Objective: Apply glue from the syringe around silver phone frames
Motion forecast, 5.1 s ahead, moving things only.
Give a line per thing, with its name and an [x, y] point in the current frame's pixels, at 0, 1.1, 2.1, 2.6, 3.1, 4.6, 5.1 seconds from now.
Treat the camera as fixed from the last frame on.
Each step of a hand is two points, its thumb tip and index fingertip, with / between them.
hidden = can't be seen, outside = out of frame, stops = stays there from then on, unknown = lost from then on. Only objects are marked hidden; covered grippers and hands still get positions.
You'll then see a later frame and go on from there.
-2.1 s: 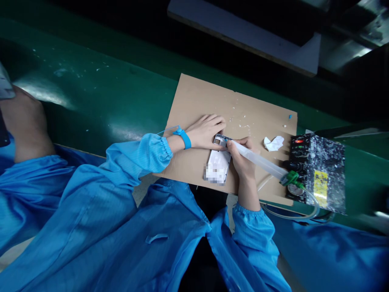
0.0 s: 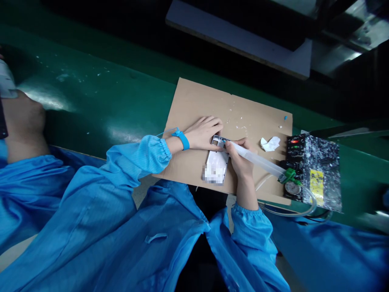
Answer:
silver phone frame: [216, 161] [372, 42] stops
glue syringe with air hose: [257, 161] [300, 183] [276, 178] [277, 179] [278, 179] [269, 177] [272, 178]
left hand: [221, 149]/[217, 138] [192, 96]/[189, 94] stops
right hand: [227, 140]/[231, 148] [284, 154]/[282, 158] [271, 156]/[271, 162] [272, 155]/[272, 163] [270, 154]/[269, 161] [262, 155]/[262, 158] [265, 155]/[265, 157]

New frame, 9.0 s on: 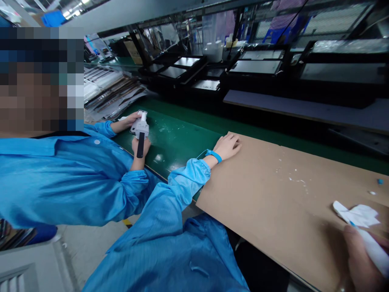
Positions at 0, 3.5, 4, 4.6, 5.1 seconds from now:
silver phone frame: hidden [185, 132] [204, 137] [260, 178] [285, 185]
left hand: [239, 145]/[239, 142] [240, 145]/[239, 143] [216, 140]/[206, 124] [252, 185]/[266, 163] [281, 185]/[272, 162]

